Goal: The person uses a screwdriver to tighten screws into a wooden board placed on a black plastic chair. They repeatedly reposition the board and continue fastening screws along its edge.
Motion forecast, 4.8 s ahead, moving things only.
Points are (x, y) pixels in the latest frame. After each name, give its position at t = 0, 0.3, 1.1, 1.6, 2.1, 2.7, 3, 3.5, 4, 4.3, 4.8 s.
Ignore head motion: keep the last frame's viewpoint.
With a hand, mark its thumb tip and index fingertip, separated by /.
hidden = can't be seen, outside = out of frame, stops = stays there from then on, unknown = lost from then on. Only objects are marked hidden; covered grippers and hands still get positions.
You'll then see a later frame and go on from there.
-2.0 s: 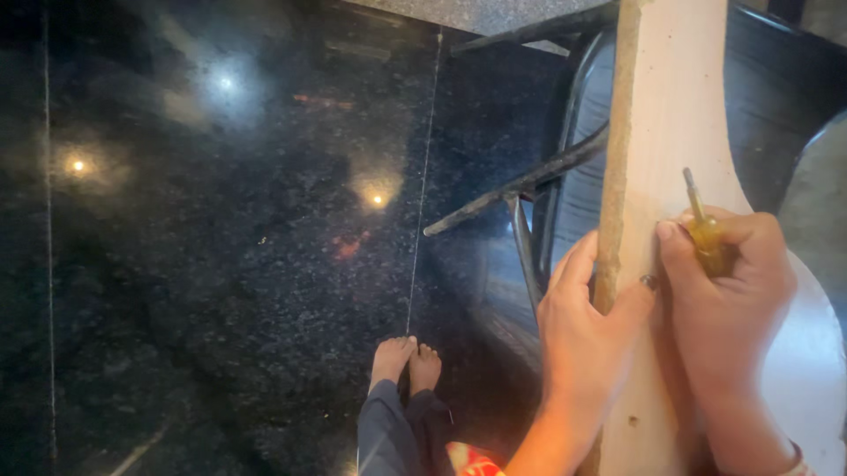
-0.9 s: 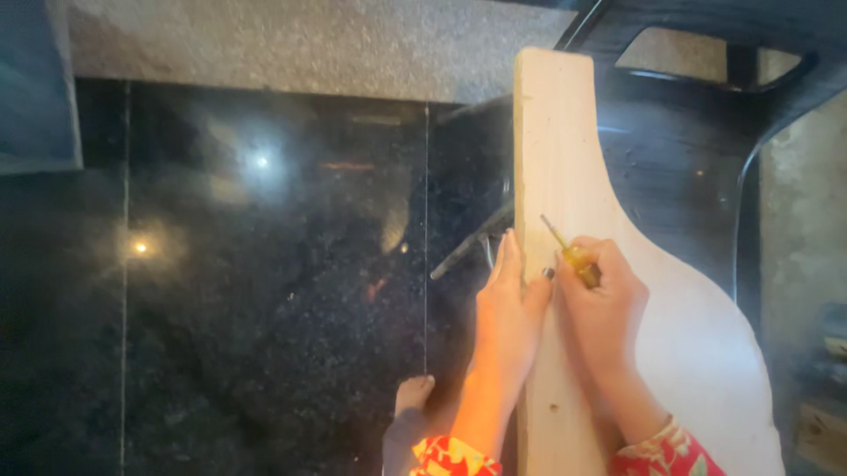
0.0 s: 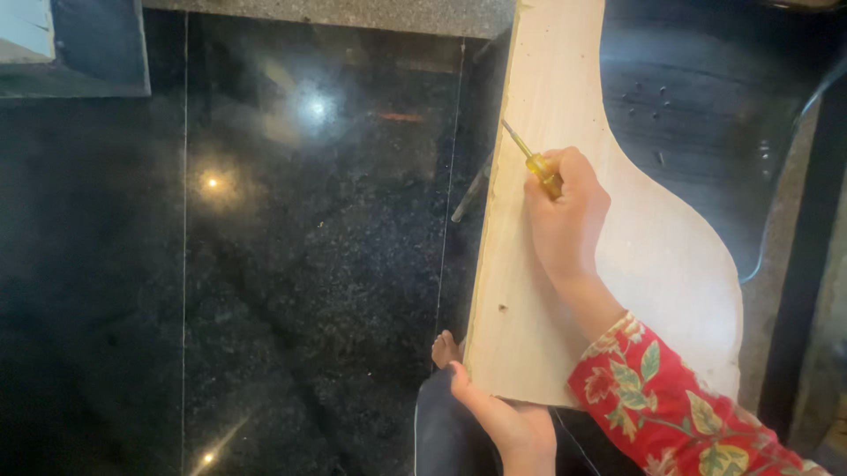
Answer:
light wooden board with curved edge: (582, 218) (592, 232) (582, 234) (576, 233) (572, 232) (571, 230) (572, 232) (570, 232) (574, 223) (573, 227) (573, 233)
yellow-handled screwdriver: (536, 164) (539, 173) (540, 176) (598, 179) (566, 168) (552, 166) (539, 170) (541, 166) (542, 162) (530, 169) hidden
left hand: (455, 373)/(488, 328) (459, 356)/(463, 321) (523, 186)/(526, 169) (522, 184)/(508, 151) (523, 182)/(502, 152) (522, 182)/(502, 153) (523, 183)/(501, 151) (523, 183)/(519, 167) (526, 182)/(529, 162) (527, 181)/(521, 152) (530, 178)/(521, 162)
right hand: (534, 178)/(544, 169) (537, 182)/(548, 174) (538, 192)/(543, 172) (601, 191)/(590, 167) (565, 184)/(558, 169) (558, 182)/(552, 167) (564, 182)/(550, 175) (572, 183)/(530, 181) (539, 157)/(571, 139) (529, 163)/(554, 155) (538, 176)/(532, 166)

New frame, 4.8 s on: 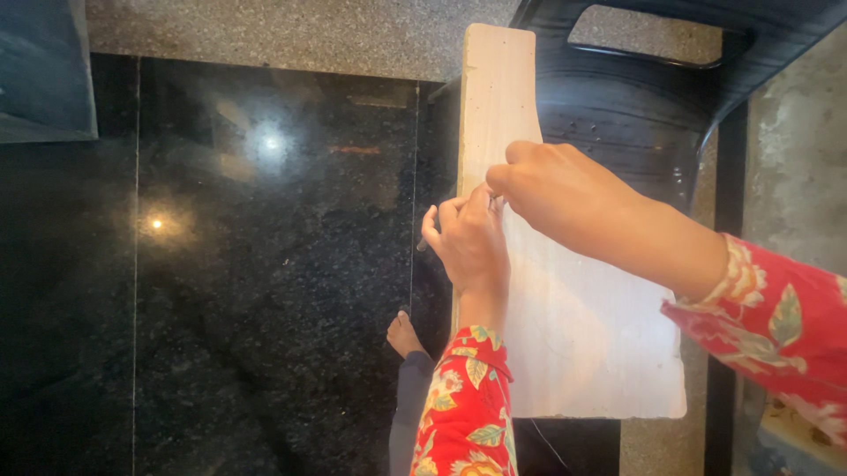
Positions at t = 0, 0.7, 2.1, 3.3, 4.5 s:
yellow-handled screwdriver: hidden hidden (499, 189) (518, 183) (518, 191)
right hand: (513, 199)/(507, 191) (528, 197)/(519, 194) (514, 192)/(521, 189) (515, 172)/(534, 179) (534, 199)/(505, 196)

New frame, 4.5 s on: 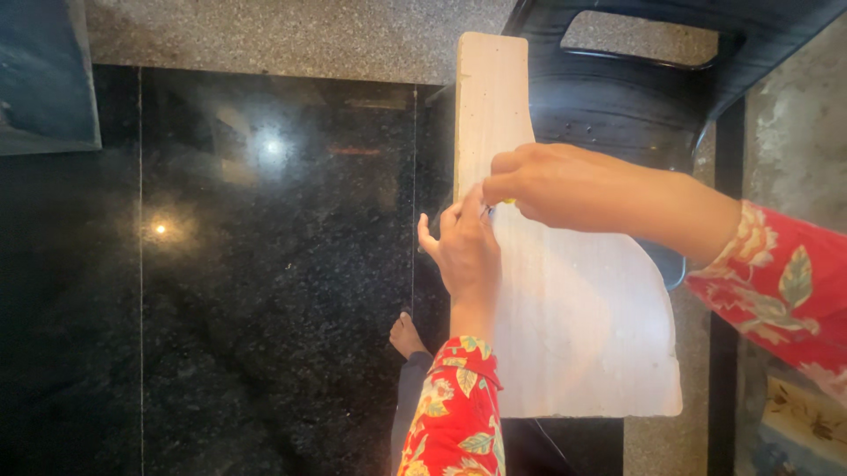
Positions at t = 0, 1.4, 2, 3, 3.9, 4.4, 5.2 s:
yellow-handled screwdriver: (507, 201) (508, 202) (502, 204) (512, 194) (528, 185) (513, 190) (515, 188)
left hand: (486, 217)/(480, 186) (493, 215)/(460, 167) (494, 212)/(448, 168) (493, 210)/(446, 164) (498, 213)/(452, 163) stops
right hand: (523, 208)/(495, 206) (524, 204)/(508, 198) (518, 199)/(522, 193) (532, 194)/(515, 192) (502, 200)/(527, 169) (541, 192)/(545, 182) (558, 189)/(544, 179)

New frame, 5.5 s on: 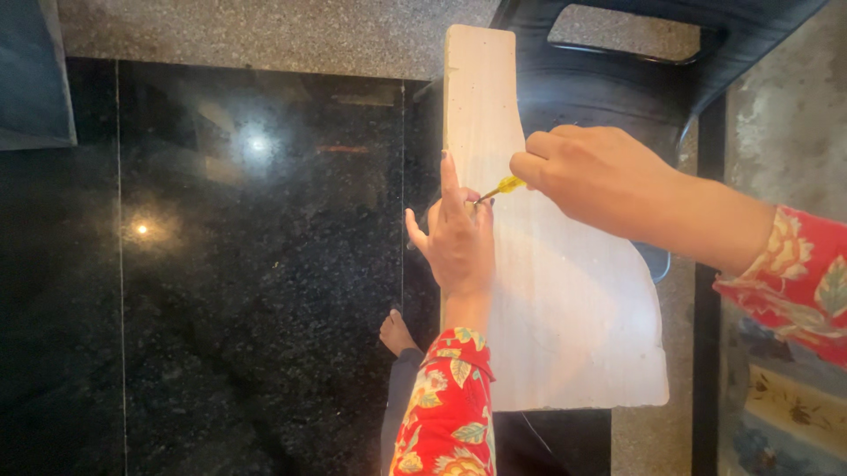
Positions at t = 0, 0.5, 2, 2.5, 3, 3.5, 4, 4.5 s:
yellow-handled screwdriver: (510, 184) (495, 194) (503, 186) (506, 192) (505, 186) (501, 190) (516, 175) (511, 187)
right hand: (554, 184)/(543, 178) (497, 184)/(529, 181) (523, 190)/(525, 183) (509, 183)/(543, 182) (541, 188)/(528, 182) (510, 199)/(540, 192) (538, 180)/(539, 170) (554, 197)/(537, 193)

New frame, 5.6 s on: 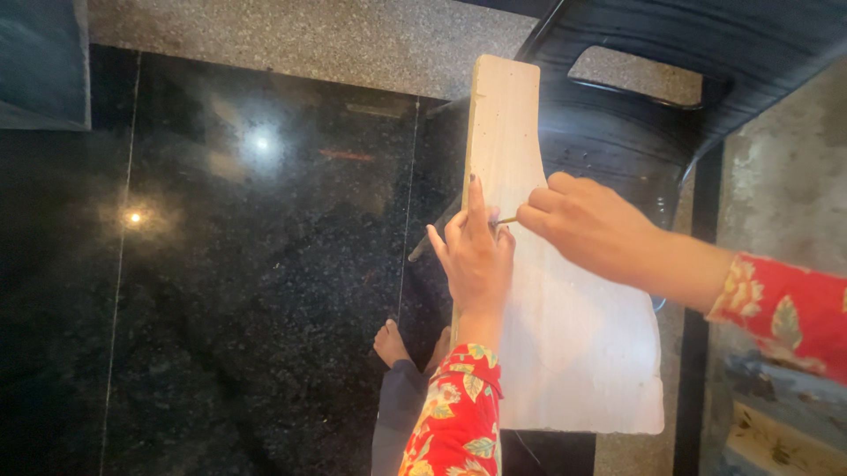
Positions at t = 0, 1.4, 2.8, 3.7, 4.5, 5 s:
left hand: (505, 233)/(473, 179) (504, 233)/(476, 180) (502, 232)/(472, 179) (500, 250)/(456, 178) stops
right hand: (549, 231)/(535, 224) (535, 233)/(550, 229) (529, 239)/(533, 210) (531, 227)/(537, 216) (544, 232)/(538, 223) (517, 210)/(539, 222)

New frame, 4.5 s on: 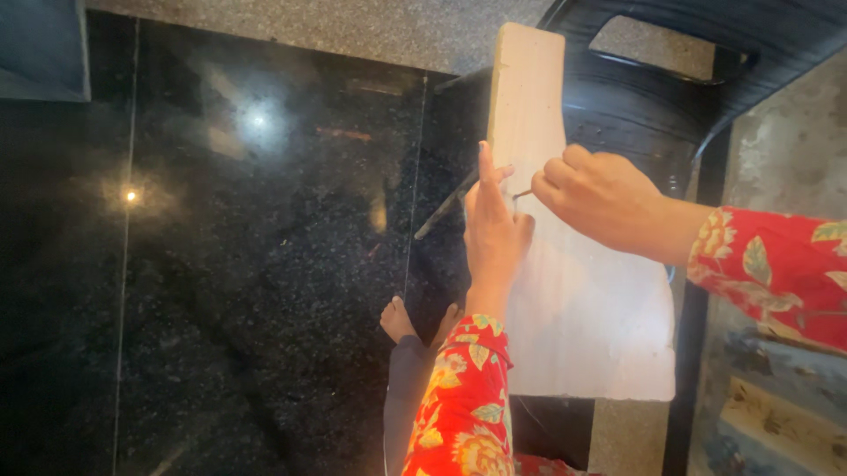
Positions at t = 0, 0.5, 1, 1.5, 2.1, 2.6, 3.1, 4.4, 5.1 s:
light wooden board with curved edge: (551, 234) (550, 232) (553, 234) (553, 233) (555, 235) (552, 230) (553, 244) (543, 230) (561, 214)
yellow-handled screwdriver: (528, 193) (538, 186) (529, 191) (537, 190) (526, 196) (527, 195) (536, 203) (633, 236) (599, 196)
left hand: (519, 221)/(479, 149) (517, 218)/(480, 143) (521, 222)/(484, 145) (520, 218)/(483, 143) (524, 219)/(486, 143) (522, 219)/(486, 143) (518, 220)/(498, 150) (497, 214)/(476, 188) (579, 195)/(544, 151)
right hand: (563, 203)/(557, 194) (534, 182)/(556, 196) (565, 195)/(564, 193) (544, 187)/(563, 203) (562, 208)/(556, 199) (542, 205)/(544, 200) (536, 202)/(544, 203) (626, 252)/(636, 252) (596, 200)/(600, 195)

